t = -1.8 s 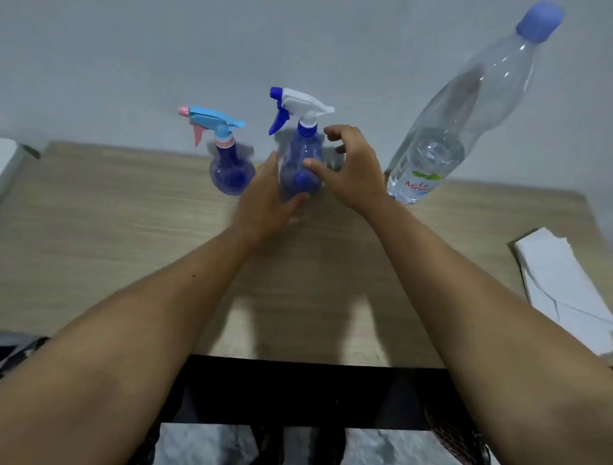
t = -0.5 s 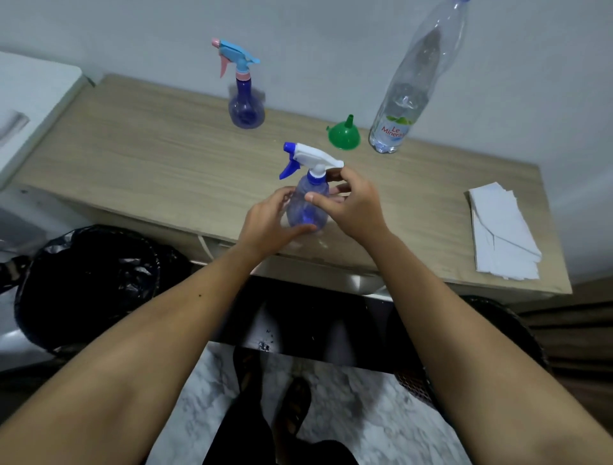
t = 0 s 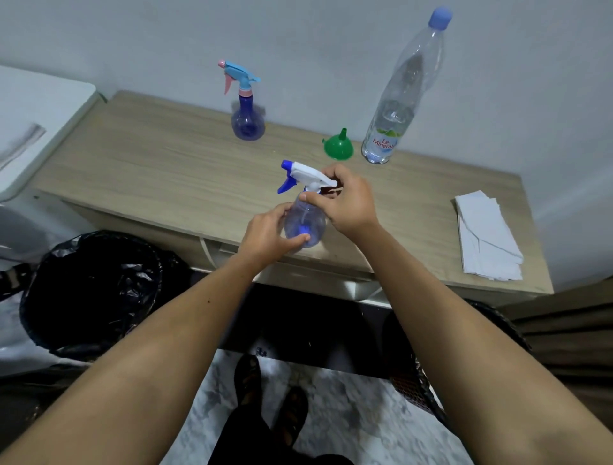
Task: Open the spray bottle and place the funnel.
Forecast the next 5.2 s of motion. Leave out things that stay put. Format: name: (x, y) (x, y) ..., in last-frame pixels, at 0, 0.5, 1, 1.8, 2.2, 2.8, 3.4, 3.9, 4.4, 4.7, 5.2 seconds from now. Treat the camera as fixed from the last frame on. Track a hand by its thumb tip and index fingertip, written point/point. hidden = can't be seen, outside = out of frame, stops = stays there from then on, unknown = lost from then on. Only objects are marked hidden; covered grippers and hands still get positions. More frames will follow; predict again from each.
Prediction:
white and blue spray nozzle: (306, 176) (303, 183) (303, 181) (304, 182) (330, 111) (376, 158) (341, 213) stops
green funnel: (338, 146) (338, 146) (338, 146) (338, 146) (338, 146) (338, 146) (338, 146) (338, 146) (338, 146) (337, 146) (344, 158)
right hand: (304, 200)/(321, 188) (309, 202)/(313, 184) (309, 205)/(313, 185) (308, 207)/(314, 184) (328, 149)/(351, 119) (375, 185)/(391, 161) (341, 229)/(348, 212) (346, 206)/(354, 192) (333, 158)/(352, 135) (329, 156)/(345, 139) (338, 169)/(351, 146)

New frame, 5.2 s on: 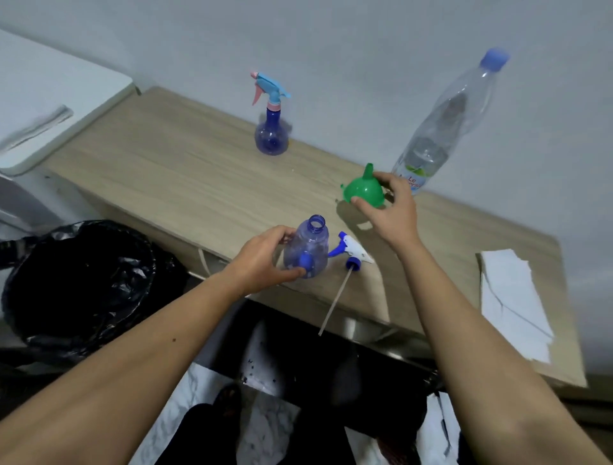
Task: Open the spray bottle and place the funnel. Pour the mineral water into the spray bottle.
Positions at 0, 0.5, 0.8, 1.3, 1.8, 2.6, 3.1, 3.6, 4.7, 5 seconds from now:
green funnel: (364, 190) (369, 218) (351, 221) (335, 207) (327, 205) (323, 206) stops
clear mineral water bottle: (446, 127) (446, 127) (446, 127) (446, 127) (446, 127) (446, 127) (446, 127) (446, 127) (455, 164) (462, 215)
light blue bottle cap: (494, 59) (494, 59) (494, 59) (494, 59) (494, 59) (494, 59) (494, 59) (494, 59) (505, 100) (523, 152)
left hand: (304, 273)/(296, 236) (302, 273)/(295, 236) (304, 273)/(296, 236) (301, 270)/(297, 233) (300, 271)/(295, 231) (300, 273)/(289, 231) (353, 314)/(350, 282) (435, 242)/(412, 209) (450, 202)/(421, 170) (448, 254)/(424, 213)
right hand: (355, 201)/(373, 179) (351, 235)/(383, 204) (328, 239)/(358, 202) (302, 220)/(323, 179) (294, 228)/(324, 184) (290, 225)/(324, 183) (373, 208)/(398, 184) (446, 191)/(466, 170) (452, 165)/(495, 128) (458, 217)/(512, 179)

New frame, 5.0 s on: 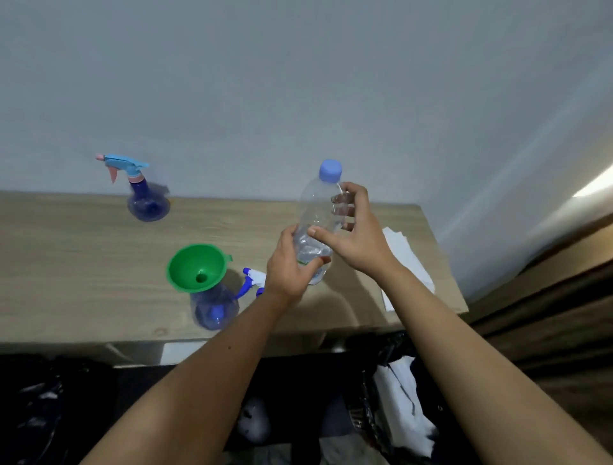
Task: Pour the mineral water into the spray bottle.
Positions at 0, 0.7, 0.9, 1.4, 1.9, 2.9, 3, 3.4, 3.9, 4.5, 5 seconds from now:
clear mineral water bottle: (321, 224) (330, 267) (331, 265) (331, 265) (327, 264) (323, 260) (321, 259) (321, 255) (325, 254) (329, 265) (328, 267)
light blue bottle cap: (330, 171) (341, 222) (344, 216) (345, 215) (339, 216) (377, 281) (367, 299) (353, 312) (358, 314) hidden hidden
left hand: (327, 257)/(299, 230) (335, 307)/(308, 265) (334, 305)/(309, 263) (334, 305)/(310, 261) (330, 304)/(308, 264) (333, 308)/(309, 270) (331, 308)/(308, 270) (328, 308)/(308, 267) (329, 312)/(295, 260) (213, 324)/(188, 307) (215, 306)/(200, 280)
right hand: (311, 231)/(338, 189) (328, 232)/(347, 213) (340, 222)/(343, 207) (344, 218)/(348, 204) (347, 223)/(342, 200) (372, 294)/(373, 275) (365, 310)/(365, 292) (354, 321)/(353, 305) (345, 315)/(354, 285) (310, 288)/(341, 262) (309, 279)/(353, 246)

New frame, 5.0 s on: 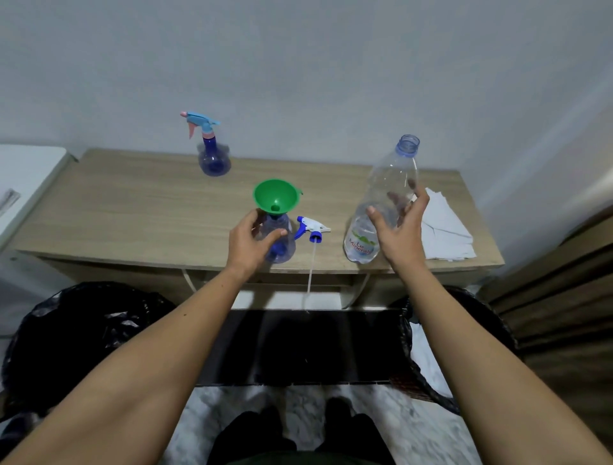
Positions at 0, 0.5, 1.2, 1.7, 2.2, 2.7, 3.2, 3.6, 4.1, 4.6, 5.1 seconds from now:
clear mineral water bottle: (383, 201) (368, 206) (347, 227) (357, 235) (364, 236) (363, 235) (365, 237) (367, 237) (358, 230) (377, 194) (378, 186)
right hand: (368, 208)/(407, 182) (356, 203)/(394, 174) (328, 224)/(336, 182) (336, 233)/(338, 192) (339, 234)/(340, 192) (338, 234)/(338, 190) (341, 236)/(341, 191) (342, 235)/(341, 189) (339, 235)/(354, 186) (361, 204)/(399, 167) (362, 203)/(397, 169)

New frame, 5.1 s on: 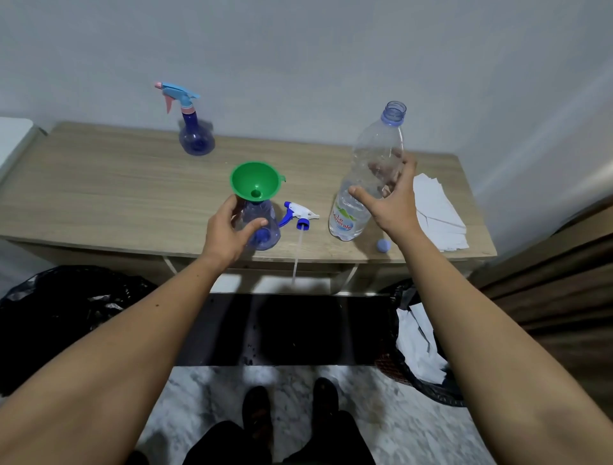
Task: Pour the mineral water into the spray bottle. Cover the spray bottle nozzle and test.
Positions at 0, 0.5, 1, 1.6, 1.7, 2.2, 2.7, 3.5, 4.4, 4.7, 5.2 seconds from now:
white and blue spray nozzle: (300, 212) (300, 212) (300, 212) (300, 212) (300, 212) (300, 212) (300, 212) (293, 210) (293, 178) (295, 137) (272, 98)
green funnel: (256, 181) (256, 181) (256, 181) (255, 179) (260, 170) (277, 163) (274, 179) (234, 177) stops
clear mineral water bottle: (368, 175) (368, 173) (352, 167) stops
right hand: (350, 192)/(390, 155) (350, 205)/(384, 178) (326, 206)/(344, 202) (269, 198)/(268, 191) (272, 188)/(275, 183) (289, 177)/(292, 176) (283, 197)/(288, 192) (288, 215)/(296, 196) (291, 206)/(296, 170) (290, 170)/(296, 137) (267, 140)/(277, 95)

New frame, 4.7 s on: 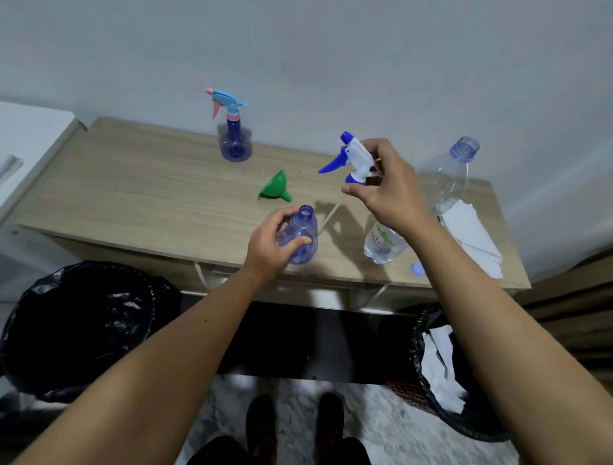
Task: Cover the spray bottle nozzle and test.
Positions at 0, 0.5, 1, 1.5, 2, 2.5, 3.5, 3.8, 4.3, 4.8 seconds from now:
white and blue spray nozzle: (357, 158) (353, 122) (307, 192) (300, 199) (305, 194) (314, 197) stops
right hand: (347, 190)/(357, 158) (340, 162)/(356, 119) (308, 217)/(307, 188) (302, 222)/(299, 194) (305, 224)/(304, 206) (304, 226)/(313, 210) (306, 225)/(313, 210) (308, 223)/(310, 208) (305, 223)/(307, 216) (304, 224)/(328, 203)

